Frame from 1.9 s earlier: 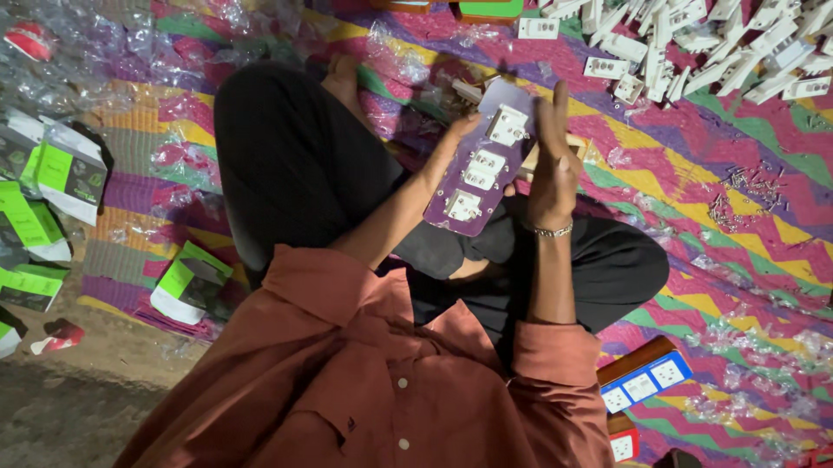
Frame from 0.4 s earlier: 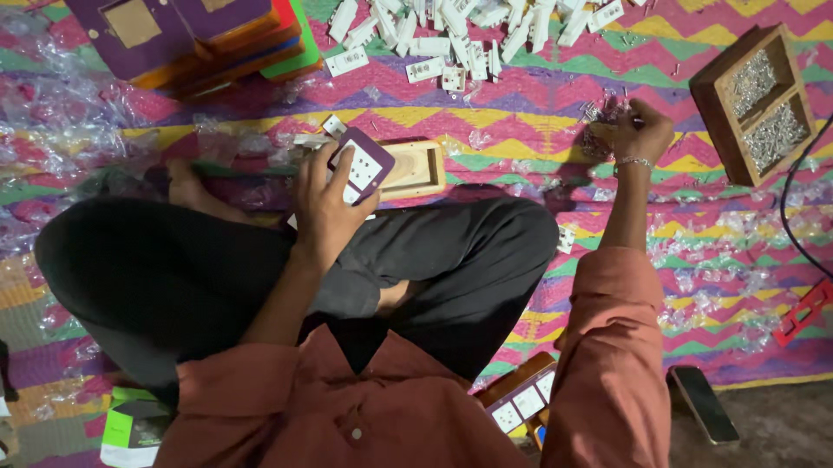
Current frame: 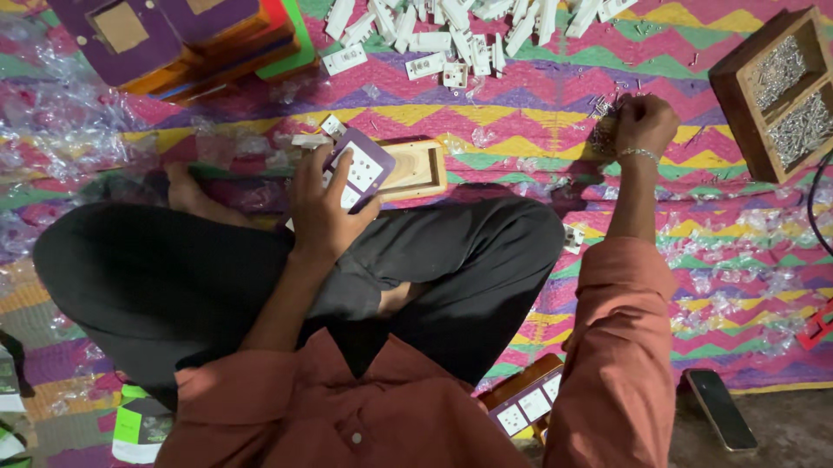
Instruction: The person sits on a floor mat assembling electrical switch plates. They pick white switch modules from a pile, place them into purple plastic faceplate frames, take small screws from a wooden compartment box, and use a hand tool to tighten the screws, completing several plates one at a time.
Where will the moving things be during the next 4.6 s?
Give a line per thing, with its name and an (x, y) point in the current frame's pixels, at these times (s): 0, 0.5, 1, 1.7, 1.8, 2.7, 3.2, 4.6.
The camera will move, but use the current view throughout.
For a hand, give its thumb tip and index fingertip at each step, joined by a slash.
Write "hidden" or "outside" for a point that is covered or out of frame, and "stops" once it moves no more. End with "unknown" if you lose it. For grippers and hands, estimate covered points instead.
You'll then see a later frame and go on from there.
purple switch plate with white modules: (342, 179) (357, 173) (361, 172) (363, 170) (362, 172) (332, 166) (363, 177) (391, 184)
left hand: (373, 199)/(348, 153) (378, 182)/(355, 142) (385, 180)/(364, 137) (386, 180)/(362, 135) (388, 189)/(361, 133) (347, 184)/(336, 147) (352, 163)/(374, 152) (390, 169)/(396, 138)
right hand: (626, 94)/(632, 91) (490, 140)/(490, 137) (417, 164)/(407, 154) (396, 182)/(391, 178) (396, 188)/(384, 178) (621, 109)/(630, 107) (630, 105)/(636, 116) (406, 153)/(407, 148)

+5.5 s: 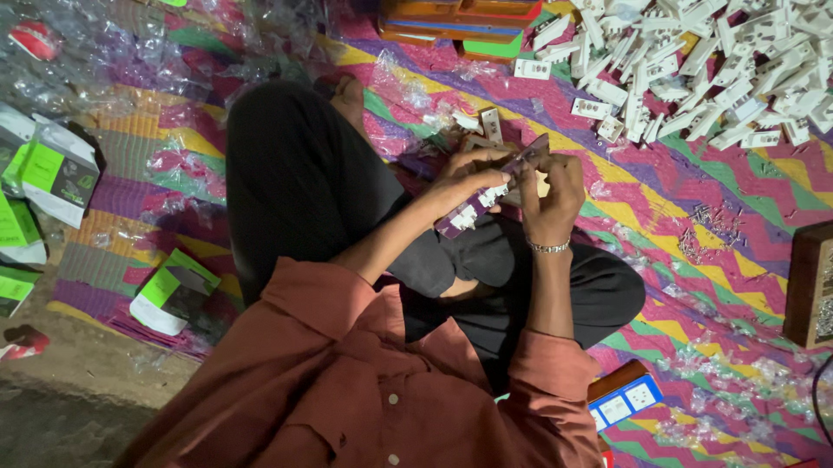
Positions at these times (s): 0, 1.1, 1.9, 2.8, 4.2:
purple switch plate with white modules: (492, 187) (493, 193) (496, 197) (494, 194) (517, 178)
left hand: (506, 178)/(518, 157) (508, 184)/(517, 164) (509, 186)/(520, 165) (511, 189)/(523, 162) (465, 188)/(481, 135)
right hand: (527, 167)/(535, 167) (550, 163)/(550, 148) (549, 163)/(549, 151) (538, 157)/(547, 139) (567, 200)/(572, 189)

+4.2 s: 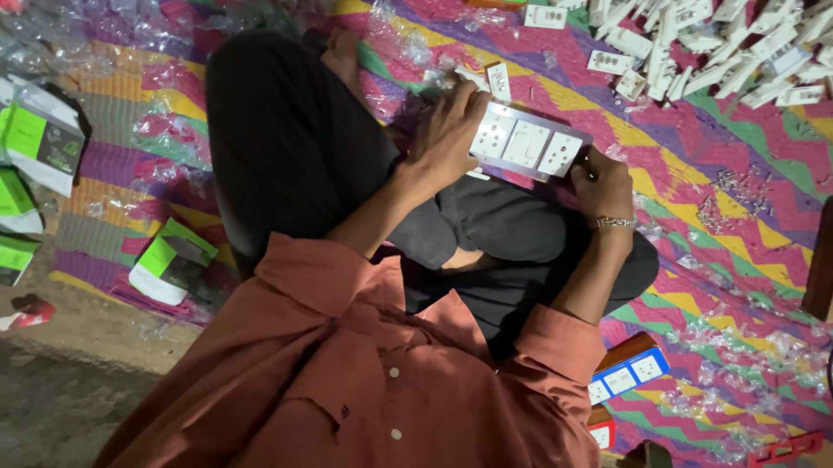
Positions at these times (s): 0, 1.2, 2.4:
purple switch plate with white modules: (526, 143) (524, 141) (600, 120)
orange wooden switch box: (531, 166) (518, 158) (591, 91)
left hand: (471, 154)/(488, 95) (482, 156)/(486, 77) (476, 72)/(481, 82)
right hand: (579, 166)/(585, 155) (519, 181)/(568, 115) (541, 143)/(625, 91)

